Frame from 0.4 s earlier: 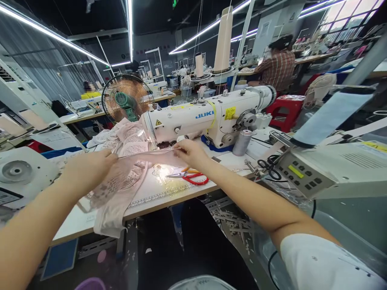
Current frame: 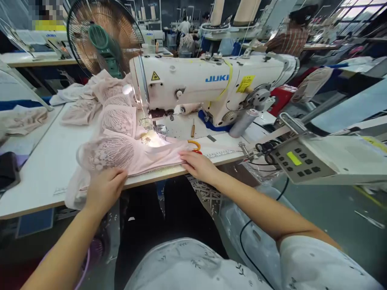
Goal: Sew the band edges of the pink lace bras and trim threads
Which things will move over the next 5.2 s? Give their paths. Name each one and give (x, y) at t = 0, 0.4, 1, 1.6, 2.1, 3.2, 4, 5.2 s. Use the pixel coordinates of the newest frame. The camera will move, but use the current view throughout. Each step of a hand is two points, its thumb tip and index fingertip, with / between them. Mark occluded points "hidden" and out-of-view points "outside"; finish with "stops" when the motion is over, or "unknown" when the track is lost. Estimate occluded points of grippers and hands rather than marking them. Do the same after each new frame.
pink lace bra: (127, 156) (127, 156) (116, 155) (117, 156) (119, 154) (123, 153) (125, 153) (128, 159)
scissors with red and orange handles: (193, 147) (193, 147) (200, 159) (187, 135) (183, 132) stops
left hand: (126, 177)/(129, 177) (123, 177)/(127, 174) (115, 177)/(118, 179) (119, 174)/(123, 173) (118, 173)/(122, 172) (117, 176)/(130, 172) (113, 179)/(129, 173) (119, 187)/(129, 177)
right hand: (184, 165)/(178, 162) (189, 170)/(187, 154) (218, 170)/(215, 173) (192, 136)/(194, 137) (141, 163)/(138, 165) (168, 164)/(162, 169) (180, 161)/(178, 163) unknown

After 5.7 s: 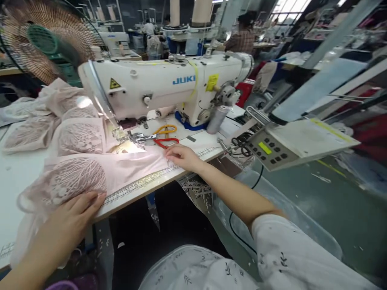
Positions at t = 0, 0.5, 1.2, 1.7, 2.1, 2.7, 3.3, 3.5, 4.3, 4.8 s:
pink lace bra: (97, 176) (99, 175) (101, 173) (100, 174) (100, 176) (98, 177) (94, 179) (95, 179) (92, 185) (88, 185)
left hand: (82, 216)/(106, 195) (78, 214)/(102, 194) (80, 212)/(105, 193) (82, 209)/(101, 196) (82, 212)/(102, 197) (80, 215)/(102, 198) (86, 214)/(106, 199) (90, 215)/(108, 199) (61, 242)/(69, 234) (41, 238)/(50, 231)
right hand: (167, 158)/(165, 159) (166, 164)/(165, 165) (169, 163)/(166, 164) (168, 164)/(167, 163) (167, 165)/(168, 165) (166, 157)/(165, 159) (128, 197)/(120, 202) (121, 201)/(109, 205) (123, 199)/(113, 205) (125, 199)/(111, 207)

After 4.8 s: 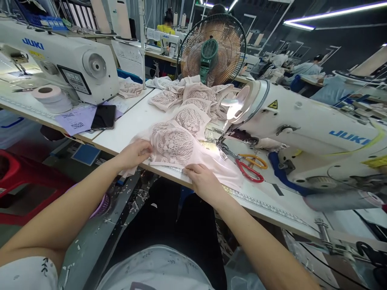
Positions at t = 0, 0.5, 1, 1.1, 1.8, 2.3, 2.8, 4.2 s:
pink lace bra: (184, 147) (185, 148) (185, 146) (185, 146) (184, 145) (185, 145) (185, 146) (169, 220)
left hand: (149, 154)/(151, 154) (157, 157)/(159, 152) (155, 155)/(159, 151) (155, 155)/(159, 151) (157, 157)/(159, 151) (155, 157)/(159, 151) (155, 157)/(159, 151) (111, 168)/(125, 169)
right hand: (196, 177)/(182, 172) (194, 176)/(182, 172) (194, 177)/(183, 172) (194, 177)/(183, 172) (193, 176)/(182, 172) (193, 176)/(181, 172) (192, 176)/(181, 173) (203, 228)/(208, 237)

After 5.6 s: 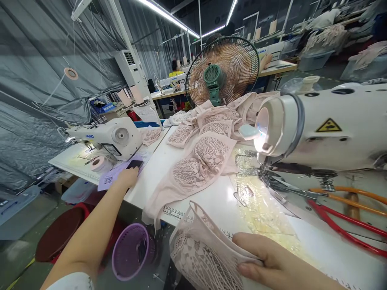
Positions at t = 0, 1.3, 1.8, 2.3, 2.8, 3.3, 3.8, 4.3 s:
pink lace bra: (209, 256) hidden (201, 252) (202, 269) outside outside outside outside
black smartphone: (135, 166) (130, 176) (130, 176) (127, 179) stops
left hand: (139, 178)/(137, 173) (134, 178)/(132, 169) (133, 179)/(132, 171) (169, 235)/(180, 219) outside outside outside outside

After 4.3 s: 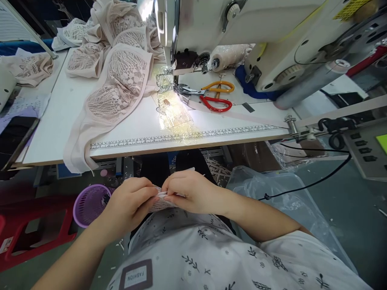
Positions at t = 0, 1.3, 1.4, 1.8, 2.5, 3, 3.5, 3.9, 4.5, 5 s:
pink lace bra: (161, 201) (147, 121) (146, 119) (144, 122) (142, 115) (142, 112) (143, 110) (144, 106) (139, 107) (135, 110)
left hand: (152, 195)/(157, 197) (117, 148)/(122, 148) (117, 153)/(123, 151) (113, 161)/(117, 154) (107, 146)/(112, 145) (150, 146)/(151, 138) (149, 143)/(155, 138) (138, 140)/(153, 134) (133, 142)/(148, 136) (127, 145)/(144, 139)
right hand: (166, 197)/(172, 204) (160, 135)/(162, 142) (160, 137)/(162, 144) (160, 140)/(163, 147) (156, 135)/(157, 137) (155, 132)/(156, 135) (157, 130)/(156, 134) (154, 128)/(155, 133) (149, 130)/(150, 134) (145, 132)/(145, 137)

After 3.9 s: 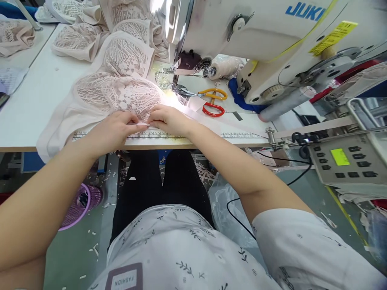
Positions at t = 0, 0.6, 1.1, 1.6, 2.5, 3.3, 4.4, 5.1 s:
pink lace bra: (142, 99) (136, 100) (132, 101) (131, 105) (130, 107) (129, 109) (127, 109) (145, 253)
left hand: (132, 133)/(147, 130) (125, 135)/(142, 131) (118, 137)/(137, 134) (120, 146)/(137, 136) (83, 135)/(90, 135) (88, 134)/(94, 138) (87, 140)/(87, 142) (124, 229)/(136, 208)
right hand: (150, 123)/(149, 128) (145, 124)/(145, 129) (140, 127)/(140, 131) (146, 131)/(139, 137) (144, 133)/(138, 138) (145, 134)/(137, 139) (144, 134)/(140, 135) (143, 231)/(137, 238)

